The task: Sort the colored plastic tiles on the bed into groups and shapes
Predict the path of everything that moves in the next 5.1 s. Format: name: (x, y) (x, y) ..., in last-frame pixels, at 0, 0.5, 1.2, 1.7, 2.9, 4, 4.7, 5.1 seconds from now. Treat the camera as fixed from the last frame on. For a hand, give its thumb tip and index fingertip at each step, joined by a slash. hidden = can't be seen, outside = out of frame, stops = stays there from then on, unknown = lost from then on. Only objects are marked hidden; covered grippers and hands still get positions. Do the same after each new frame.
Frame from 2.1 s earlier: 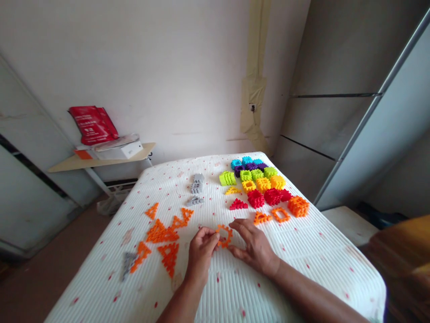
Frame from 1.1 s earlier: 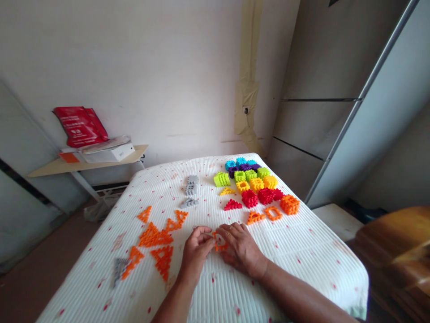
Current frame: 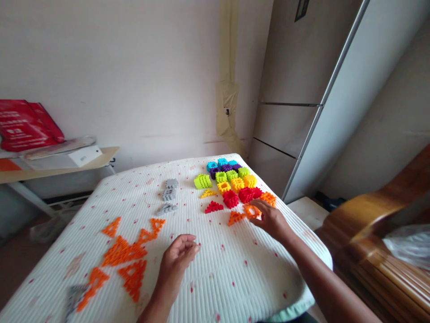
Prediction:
orange triangle tile: (118, 249) (118, 249) (118, 249) (118, 249) (125, 254) (191, 246) (221, 225) (235, 216)
left hand: (197, 245)/(194, 241) (197, 246)/(195, 243) (191, 246)/(191, 247) (96, 256)/(104, 249) (126, 249)/(129, 249) (179, 258)/(181, 258) (206, 253)/(207, 239) (203, 251)/(206, 239)
right hand: (252, 218)/(247, 205) (257, 215)/(249, 205) (252, 220)/(245, 214) (231, 245)/(233, 252) (230, 242)/(232, 248) (225, 242)/(223, 244) (230, 226)/(228, 227) (242, 214)/(241, 214)

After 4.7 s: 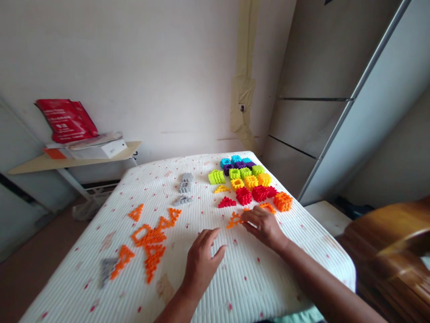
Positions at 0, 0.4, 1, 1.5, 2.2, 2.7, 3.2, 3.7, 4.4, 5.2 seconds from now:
orange triangle tile: (235, 220) (249, 213) (248, 213) (249, 213) (247, 214) (247, 214) hidden hidden hidden hidden
orange triangle tile: (174, 214) (174, 214) (174, 214) (174, 214) (174, 212) (174, 211) (219, 220) (226, 223) (248, 212) (247, 213)
left hand: (219, 245)/(221, 232) (217, 242)/(219, 232) (240, 224)/(238, 220) (240, 221)/(240, 223) (189, 217)/(190, 213) (173, 216)/(175, 214) (209, 218)/(209, 210) (220, 222)/(218, 211) (217, 220)/(214, 210) (217, 220)/(214, 211)
right hand: (244, 222)/(242, 223) (256, 211)/(254, 212) (257, 214)/(253, 211) (256, 214)/(252, 212) (259, 212)/(255, 210) (258, 213)/(254, 212) (234, 224)/(230, 218) (234, 226)/(229, 223) (254, 211)/(251, 210) (253, 213)/(251, 212)

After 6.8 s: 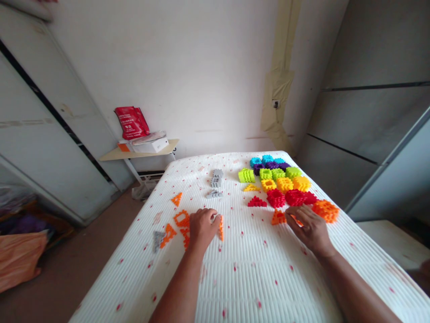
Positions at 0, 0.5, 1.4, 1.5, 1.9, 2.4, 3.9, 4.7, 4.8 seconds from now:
orange triangle tile: (220, 228) (227, 226) (248, 229) (249, 231) (274, 216) (283, 215) (277, 216) hidden hidden
orange triangle tile: (177, 199) (177, 199) (177, 199) (177, 199) (177, 199) (177, 199) (177, 198) (221, 210) (232, 216)
left hand: (217, 217)/(217, 217) (225, 236)/(221, 231) (237, 235)/(241, 237) (238, 235)/(242, 238) (239, 231)/(240, 226) (238, 231)/(239, 230) (183, 202)/(182, 202) (213, 216)/(214, 214) (224, 223)/(225, 223)
right hand: (288, 217)/(287, 216) (287, 217)/(285, 218) (251, 234)/(248, 232) (250, 236)/(248, 231) (273, 220)/(269, 213) (283, 217)/(279, 213) (278, 223)/(277, 217) (269, 228)/(264, 224) (266, 229)/(260, 225)

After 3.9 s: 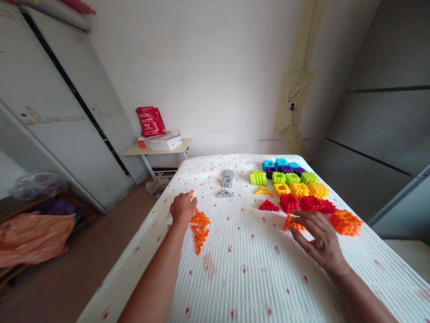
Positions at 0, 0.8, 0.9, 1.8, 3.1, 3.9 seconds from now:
orange triangle tile: (190, 195) (232, 211) (244, 218) (274, 225) (295, 222) (294, 221)
left hand: (195, 199)/(194, 199) (224, 216)/(226, 214) (235, 224)/(236, 223) (265, 233)/(267, 222) (285, 227)/(282, 225) (252, 222)/(258, 219)
right hand: (293, 229)/(292, 224) (283, 233)/(278, 229) (279, 234)/(273, 229) (283, 232)/(279, 225) (302, 224)/(296, 218) (313, 220)/(313, 215)

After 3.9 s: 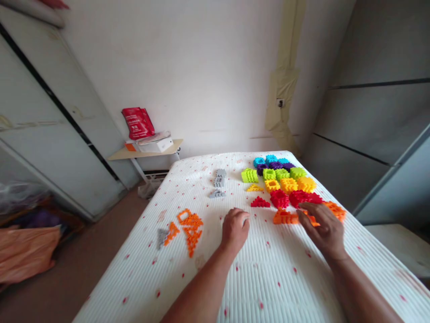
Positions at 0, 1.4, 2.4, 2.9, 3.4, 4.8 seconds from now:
orange triangle tile: (192, 239) (223, 228) (238, 239) (247, 243) (248, 240) (285, 215)
left hand: (244, 219)/(249, 216) (212, 227)/(217, 221) (225, 235)/(233, 227) (232, 243)/(233, 247) (237, 243)/(238, 247) (238, 243)/(238, 247)
right hand: (300, 214)/(299, 208) (290, 218)/(288, 216) (263, 242)/(261, 244) (256, 250)/(259, 248) (256, 247)/(257, 247) (287, 214)/(285, 211)

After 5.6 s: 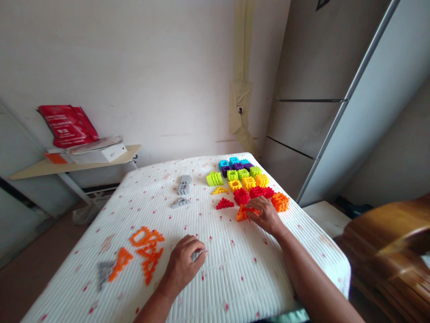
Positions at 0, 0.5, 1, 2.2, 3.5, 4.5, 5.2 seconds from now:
orange square tile: (140, 237) (140, 237) (140, 237) (143, 227) (207, 235) (204, 240) (208, 242)
left hand: (202, 251)/(203, 256) (196, 251)/(199, 255) (138, 273)/(142, 270) (147, 236)/(148, 233) (198, 236)/(203, 232) (191, 252)/(197, 233) (191, 247)/(196, 234)
right hand: (248, 211)/(245, 210) (246, 217)/(244, 215) (234, 236)/(231, 235) (223, 252)/(229, 253) (226, 238)/(221, 236) (221, 249)/(212, 238) (219, 247)/(209, 234)

